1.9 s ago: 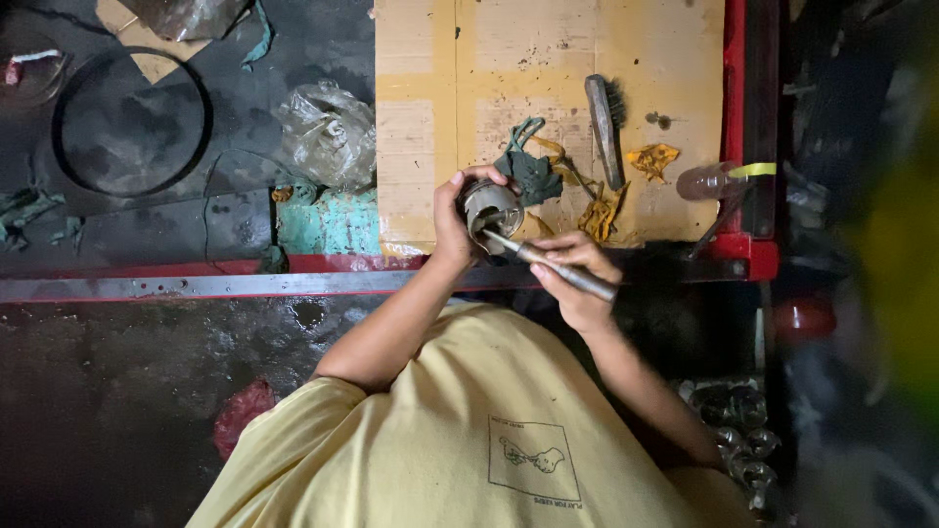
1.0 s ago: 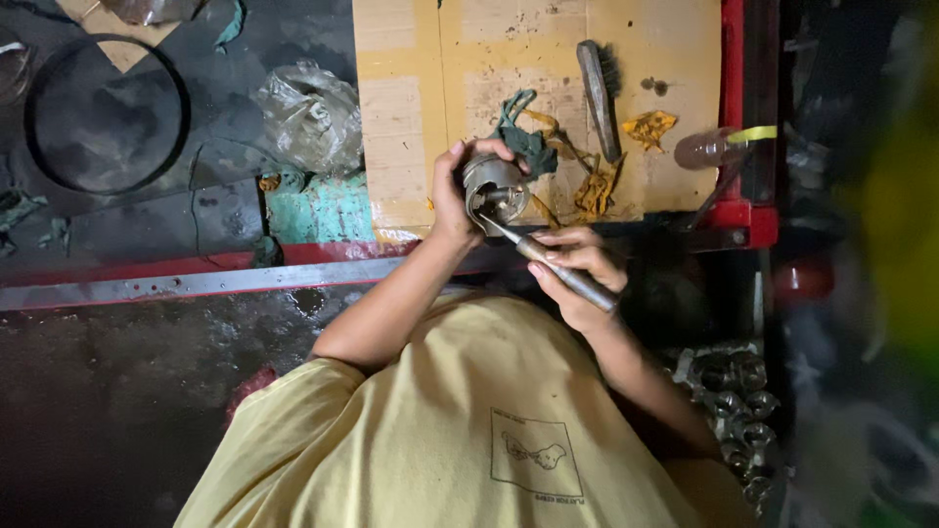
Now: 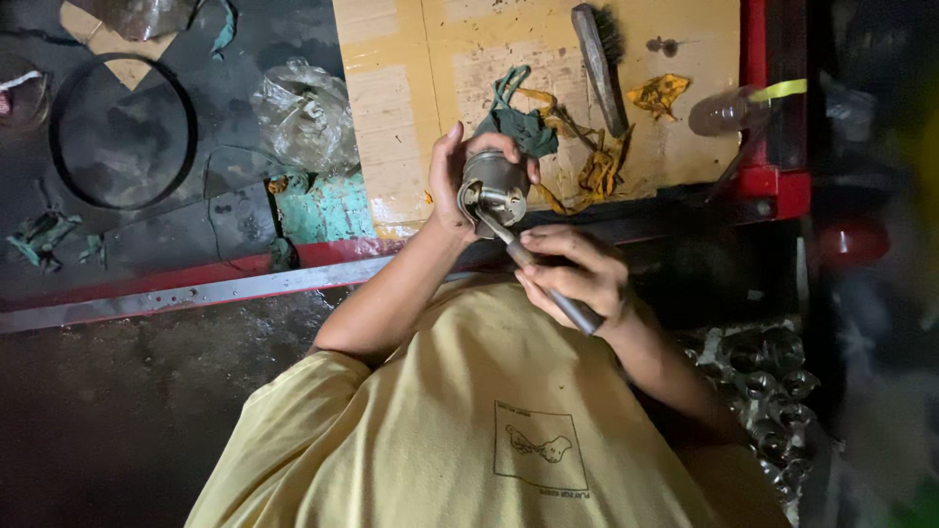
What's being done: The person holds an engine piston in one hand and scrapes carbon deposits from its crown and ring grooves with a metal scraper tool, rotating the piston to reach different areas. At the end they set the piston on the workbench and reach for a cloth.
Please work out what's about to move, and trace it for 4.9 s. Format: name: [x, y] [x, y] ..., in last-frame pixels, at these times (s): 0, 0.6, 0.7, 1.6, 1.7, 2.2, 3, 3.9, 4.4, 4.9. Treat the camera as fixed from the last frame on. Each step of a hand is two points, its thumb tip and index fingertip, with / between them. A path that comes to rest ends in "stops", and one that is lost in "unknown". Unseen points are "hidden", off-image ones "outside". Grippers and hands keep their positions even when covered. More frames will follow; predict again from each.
metal engine piston: [493, 191] [496, 197] [486, 187] [489, 204] [496, 207] [514, 207] [521, 198] [509, 191] [507, 192] [500, 190]
metal scraper with long handle: [537, 273] [552, 266] [538, 268] [600, 264] [595, 268] [589, 277] [576, 292] [572, 284] [566, 284] [554, 258]
left hand: [453, 123]/[513, 158] [446, 137]/[510, 163] [434, 133]/[499, 154] [448, 149]/[504, 172] [455, 152]/[511, 174] [481, 153]/[531, 176] [487, 135]/[537, 168] [468, 129]/[522, 161] [467, 129]/[524, 159] [450, 127]/[512, 153]
right hand: [521, 271]/[537, 269] [525, 262]/[548, 261] [521, 264]/[539, 263] [578, 277]/[605, 262] [579, 279]/[601, 264] [562, 274]/[588, 267] [564, 288]/[568, 286] [556, 281]/[563, 281] [556, 282]/[562, 280] [550, 274]/[545, 263]

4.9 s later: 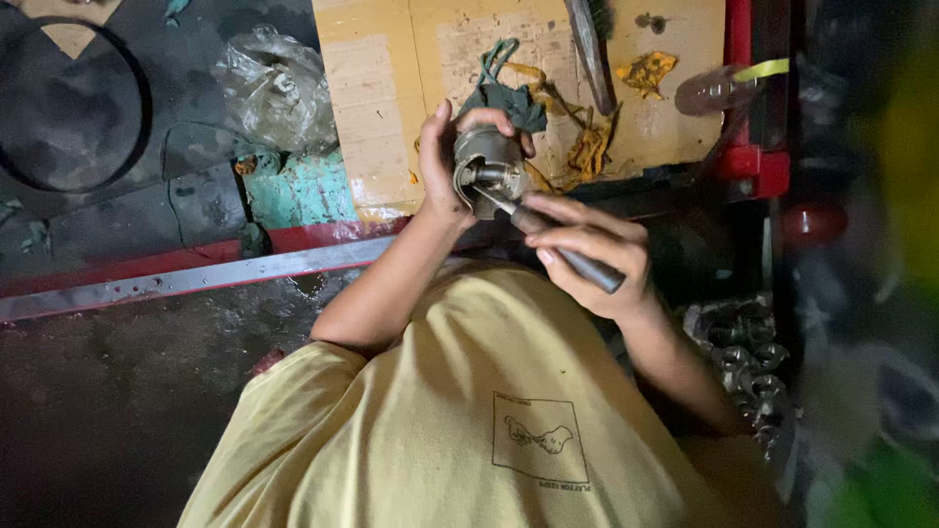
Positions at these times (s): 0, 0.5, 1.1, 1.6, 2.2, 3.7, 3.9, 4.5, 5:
metal engine piston: [489, 169] [480, 168] [503, 170] [520, 182] [525, 209] [534, 214] [538, 217] [541, 216] [523, 212]
metal scraper with long handle: [547, 238] [544, 246] [569, 249] [638, 249] [678, 233] [636, 263] [639, 275] [631, 255] [625, 264]
left hand: [436, 101]/[501, 130] [424, 115]/[489, 128] [449, 122]/[501, 127] [465, 124]/[529, 146] [504, 155]/[546, 171] [513, 176]/[540, 161] [527, 180]/[552, 165] [520, 179]/[547, 175] [501, 180]/[528, 176]
right hand: [543, 254]/[538, 243] [534, 261]/[526, 258] [571, 264]/[564, 263] [635, 261]/[636, 255] [735, 240]/[704, 221] [645, 275]/[660, 258] [649, 284]/[659, 264] [704, 256]/[657, 268] [668, 269]/[639, 277]

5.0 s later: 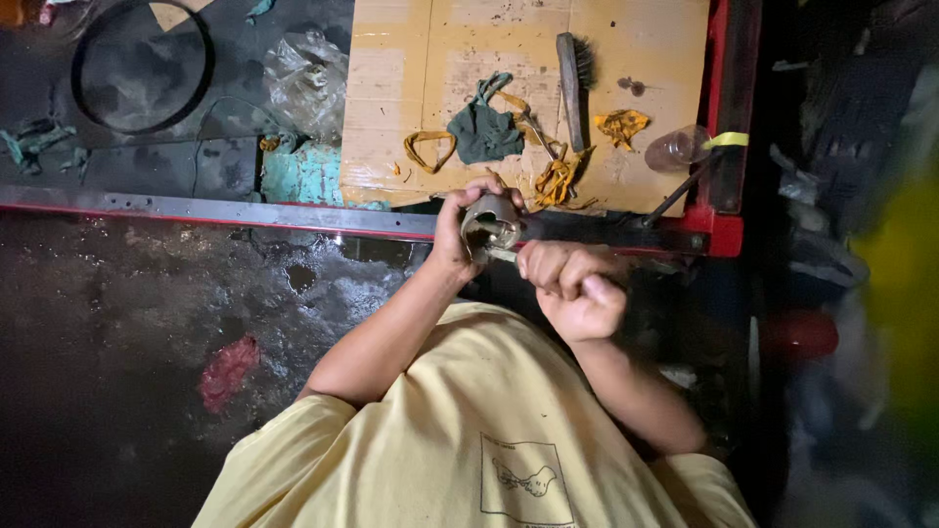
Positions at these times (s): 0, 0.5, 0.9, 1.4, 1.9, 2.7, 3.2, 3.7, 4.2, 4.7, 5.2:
metal engine piston: [490, 226] [489, 222] [488, 219] [483, 193] [478, 188] [476, 179] [498, 186] [496, 174] [509, 188] [500, 187] [498, 188]
metal scraper with long handle: [555, 268] [553, 264] [541, 271] [516, 240] [485, 217] [472, 192] [491, 183] [510, 186] [525, 188] [517, 196] [518, 204]
left hand: [476, 191]/[501, 194] [474, 188]/[500, 188] [471, 183]/[495, 181] [466, 157]/[487, 155] [462, 149]/[482, 150] [475, 142]/[496, 148] [494, 151]/[515, 160] [498, 134]/[519, 145] [512, 148]/[534, 162] [506, 152]/[526, 163] [498, 149]/[522, 160]
right hand: [589, 275]/[570, 289] [588, 280]/[569, 294] [561, 282]/[556, 290] [535, 266]/[537, 274] [485, 234]/[495, 249] [478, 215]/[490, 234] [491, 208]/[505, 225] [519, 204]/[526, 224] [541, 205]/[543, 226] [541, 214]/[541, 234] [535, 217]/[535, 236]

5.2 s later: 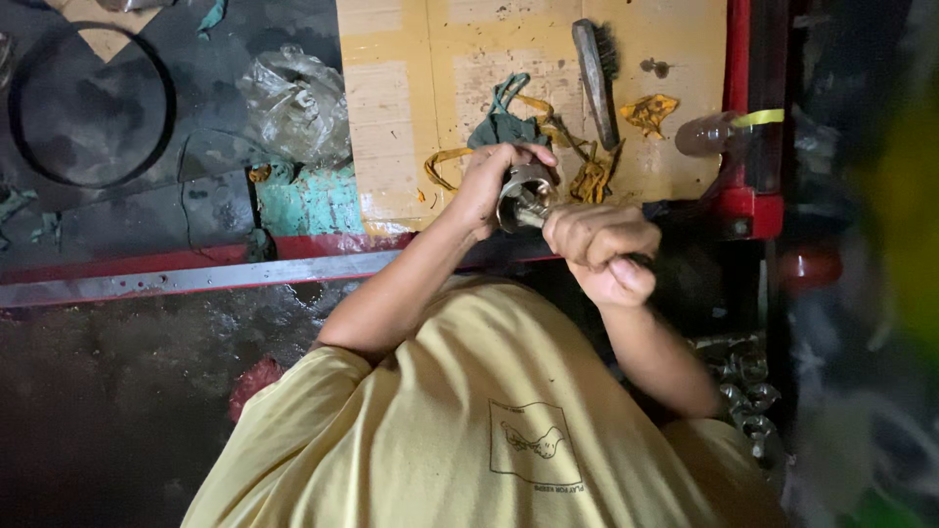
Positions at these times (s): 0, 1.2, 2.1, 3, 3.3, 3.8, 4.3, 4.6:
metal scraper with long handle: [584, 241] [571, 245] [569, 249] [564, 243] [564, 242] [567, 255] [568, 244] [569, 238]
right hand: [614, 262]/[599, 265] [578, 280]/[578, 275] [591, 291]/[587, 277] [582, 288]/[577, 274] [570, 284]/[572, 274] [589, 285]/[584, 275] [593, 276]/[586, 271] [593, 264]/[583, 265]

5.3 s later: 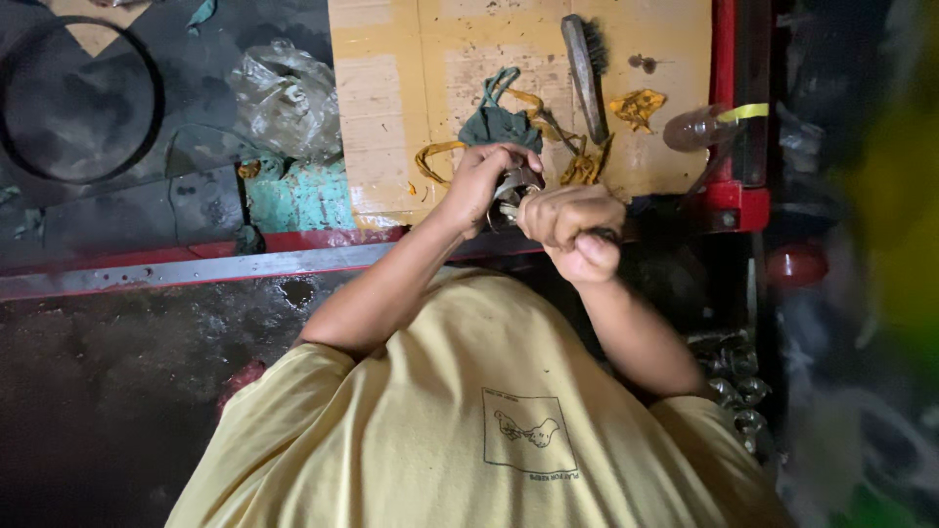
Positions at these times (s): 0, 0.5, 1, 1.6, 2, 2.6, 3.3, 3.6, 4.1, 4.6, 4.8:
metal engine piston: [515, 197] [497, 188] [495, 191] [496, 183] [496, 181] [499, 188] [494, 182] [486, 168] [496, 185] [491, 198] [477, 198]
metal scraper with long handle: [558, 224] [569, 225] [551, 225] [560, 221] [558, 219] [562, 213] [550, 224] [603, 212] [570, 222] [566, 256] [557, 253]
left hand: [510, 154]/[534, 163] [492, 153]/[518, 158] [482, 150]/[511, 152] [475, 145]/[500, 141] [472, 149]/[498, 140] [468, 153]/[494, 144] [469, 150]/[496, 142] [450, 140]/[492, 129] [467, 150]/[507, 117] [471, 154]/[507, 158] [456, 151]/[490, 159]
right hand: [591, 245]/[579, 251] [606, 244]/[584, 252] [592, 256]/[574, 258] [606, 238]/[573, 250] [608, 233]/[578, 245] [611, 226]/[580, 240] [593, 242]/[563, 250] [665, 246]/[644, 230] [562, 234]/[588, 220] [544, 256]/[577, 246] [532, 261]/[567, 248]

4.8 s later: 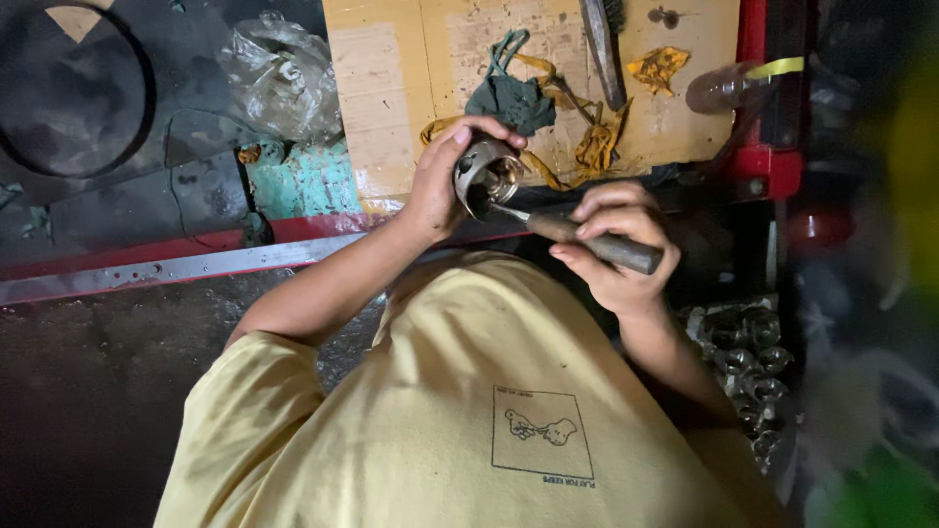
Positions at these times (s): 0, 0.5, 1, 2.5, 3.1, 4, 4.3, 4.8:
metal engine piston: [489, 177] [485, 167] [503, 165] [505, 157] [500, 147] [494, 144] [498, 141] [502, 141]
metal scraper with long handle: [575, 235] [562, 233] [573, 208] [547, 222] [550, 224] [542, 223] [561, 200] [560, 207]
left hand: [464, 128]/[501, 134] [455, 127]/[492, 125] [473, 123]/[502, 123] [478, 119]/[505, 115] [476, 110]/[503, 110] [470, 106]/[496, 106] [469, 104]/[495, 103] [478, 104]/[505, 103]
right hand: [549, 244]/[587, 228] [539, 246]/[559, 228] [543, 207]/[567, 200] [522, 214]/[542, 215] [535, 224]/[557, 223] [531, 218]/[549, 218] [539, 208]/[560, 201] [547, 206]/[565, 203]

